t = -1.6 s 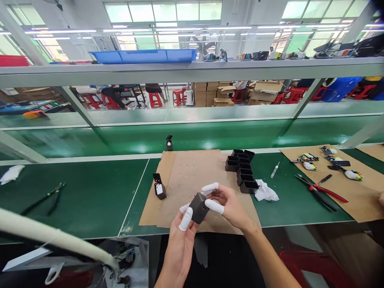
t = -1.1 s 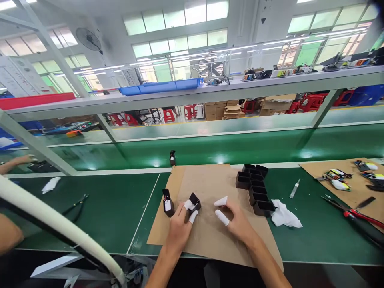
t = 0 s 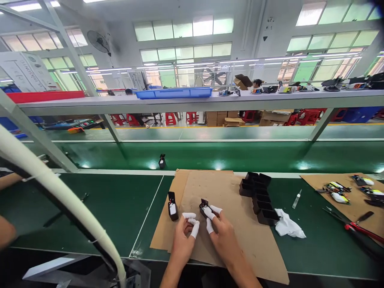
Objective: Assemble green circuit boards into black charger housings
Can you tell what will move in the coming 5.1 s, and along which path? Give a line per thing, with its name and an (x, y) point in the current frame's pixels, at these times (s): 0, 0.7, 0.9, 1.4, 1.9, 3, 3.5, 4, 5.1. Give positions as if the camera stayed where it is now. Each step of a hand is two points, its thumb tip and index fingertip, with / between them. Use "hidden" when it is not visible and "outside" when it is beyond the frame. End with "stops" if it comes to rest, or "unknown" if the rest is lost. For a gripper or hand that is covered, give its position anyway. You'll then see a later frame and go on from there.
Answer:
black charger with board inserted: (205, 209) (200, 215) (203, 215) (202, 220) (202, 224) (224, 221) (215, 221) (210, 221) (206, 222)
left hand: (201, 224)/(196, 217) (192, 223)/(192, 224) (191, 223)/(191, 224) (192, 221)/(193, 221) stops
right hand: (211, 222)/(203, 211) (210, 228)/(204, 224) (211, 230)/(204, 225) (210, 235)/(201, 223) (209, 236)/(201, 227) (226, 233)/(230, 222) (223, 235)/(216, 222) (218, 236)/(210, 225) (211, 234)/(207, 222)

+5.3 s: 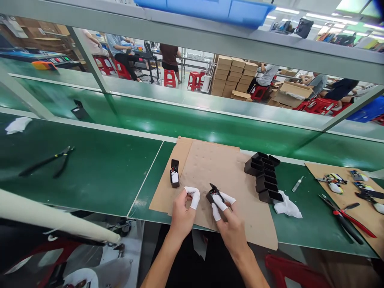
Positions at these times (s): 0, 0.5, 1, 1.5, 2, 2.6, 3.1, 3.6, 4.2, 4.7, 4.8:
black charger with board inserted: (214, 196) (213, 200) (229, 207) (243, 206) (222, 142) (220, 124) stops
black charger housing: (175, 178) (175, 178) (175, 178) (175, 178) (175, 178) (175, 178) (197, 184) (223, 190) (241, 186) stops
green circuit board with white pad and black plug cap: (175, 176) (175, 176) (175, 176) (175, 176) (175, 176) (175, 176) (198, 182) (225, 189) (245, 188) stops
red and black needle-nose pliers: (341, 216) (341, 216) (341, 216) (341, 216) (341, 216) (341, 216) (341, 216) (348, 211) (341, 209) (347, 217) (345, 223)
left hand: (198, 193)/(198, 193) (197, 193)/(197, 194) (197, 194)/(198, 193) (198, 193)/(198, 193) (197, 193)/(198, 197) (191, 193)/(189, 198) unknown
right hand: (216, 207)/(213, 195) (218, 213)/(212, 201) (236, 210)/(236, 200) (237, 213)/(237, 203) (224, 147)/(225, 145) (214, 154)/(214, 151) (322, 253)/(313, 246) (346, 211)/(355, 209) (344, 211)/(344, 209) (350, 219)/(347, 231) (352, 226)/(344, 234)

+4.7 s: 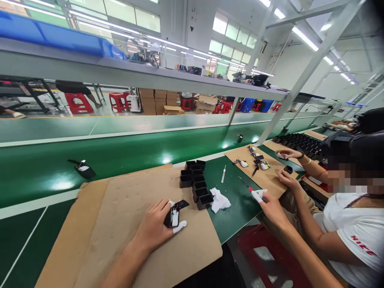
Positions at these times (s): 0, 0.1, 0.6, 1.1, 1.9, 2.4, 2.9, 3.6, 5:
black charger housing: (172, 218) (173, 218) (173, 218) (174, 224) (176, 225) (176, 221) (174, 220) (146, 202) (146, 200)
green circuit board with white pad and black plug cap: (175, 218) (176, 217) (176, 218) (178, 224) (184, 223) (183, 220) (183, 217) (171, 224) (172, 220)
red and black needle-nose pliers: (253, 192) (254, 198) (248, 209) (223, 241) (212, 237) (208, 230) (209, 227) (203, 227) (240, 186)
left hand: (182, 219)/(173, 215) (183, 220)/(173, 214) (184, 221)/(173, 215) (186, 227)/(181, 214) (178, 220)/(184, 208) (175, 216)/(181, 211) (165, 216)/(175, 210) (139, 208)/(143, 203) (153, 199)/(148, 196)
right hand: (254, 194)/(257, 203) (255, 200)/(256, 207) (251, 208)/(250, 218) (225, 247)/(214, 237) (213, 242)/(207, 241) (205, 230)/(204, 232) (207, 227)/(205, 231) (199, 227)/(214, 236) (240, 190)/(241, 188)

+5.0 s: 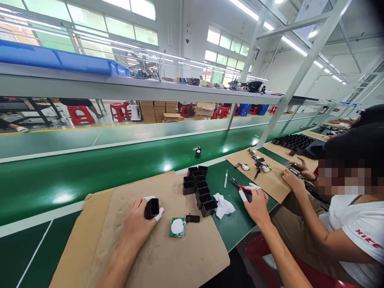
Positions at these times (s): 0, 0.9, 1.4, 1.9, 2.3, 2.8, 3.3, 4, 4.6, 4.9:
black charger housing: (152, 208) (117, 211) (107, 216) (113, 216) (49, 257) hidden hidden hidden hidden hidden
green circuit board with white pad and black plug cap: (178, 227) (153, 216) (154, 215) (153, 213) (155, 213) (192, 250) outside outside outside outside
left hand: (158, 207)/(153, 204) (132, 210)/(121, 209) (122, 209)/(112, 208) (128, 213)/(117, 216) (78, 240)/(78, 240) unknown
right hand: (244, 193)/(245, 192) (153, 227)/(147, 218) (151, 217)/(148, 218) (155, 204)/(155, 210) (149, 222)/(154, 216) (200, 275)/(185, 255) outside outside outside unknown

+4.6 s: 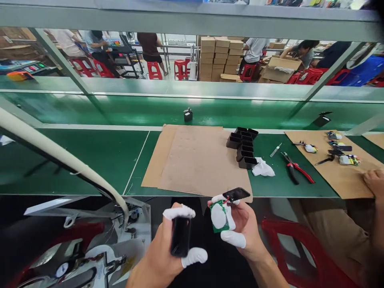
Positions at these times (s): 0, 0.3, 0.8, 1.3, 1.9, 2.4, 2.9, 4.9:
black charger housing: (181, 236) (182, 226) (185, 228) (182, 226) (181, 227) (180, 228) (180, 227) (187, 216)
green circuit board with white pad and black plug cap: (220, 216) (214, 220) (198, 234) (192, 229) (188, 227) (187, 229) (188, 229) (193, 214)
left hand: (201, 252)/(189, 216) (207, 234)/(189, 208) (197, 227)/(191, 207) (197, 222)/(192, 203) (197, 222)/(192, 206) (195, 223)/(191, 208) (195, 222)/(191, 208) (206, 231)/(198, 206)
right hand: (222, 237)/(221, 200) (217, 249)/(219, 202) (198, 271)/(199, 213) (189, 254)/(194, 211) (186, 249)/(191, 214) (186, 249)/(190, 216) (186, 249)/(190, 216) (190, 249)/(198, 198)

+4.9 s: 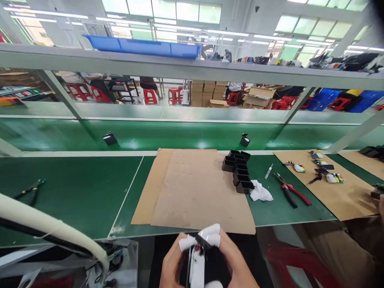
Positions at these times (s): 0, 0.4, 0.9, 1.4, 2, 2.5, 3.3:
black charger housing: (191, 268) (192, 280) (196, 278) (205, 258) (200, 251) (202, 246) (200, 245)
green circuit board with white pad and black plug cap: (198, 264) (188, 252) (195, 250) (200, 231) (201, 227) (194, 227) (218, 250)
left hand: outside/(202, 250) (178, 268)/(197, 253) (182, 278)/(187, 234) outside/(184, 233) (202, 271)/(184, 241) (208, 267)/(184, 235) (199, 262)/(187, 246)
right hand: outside/(203, 241) outside/(209, 249) (209, 277)/(211, 246) (224, 277)/(219, 222) (209, 237)/(208, 215) (210, 260)/(208, 223) (218, 264)/(247, 234)

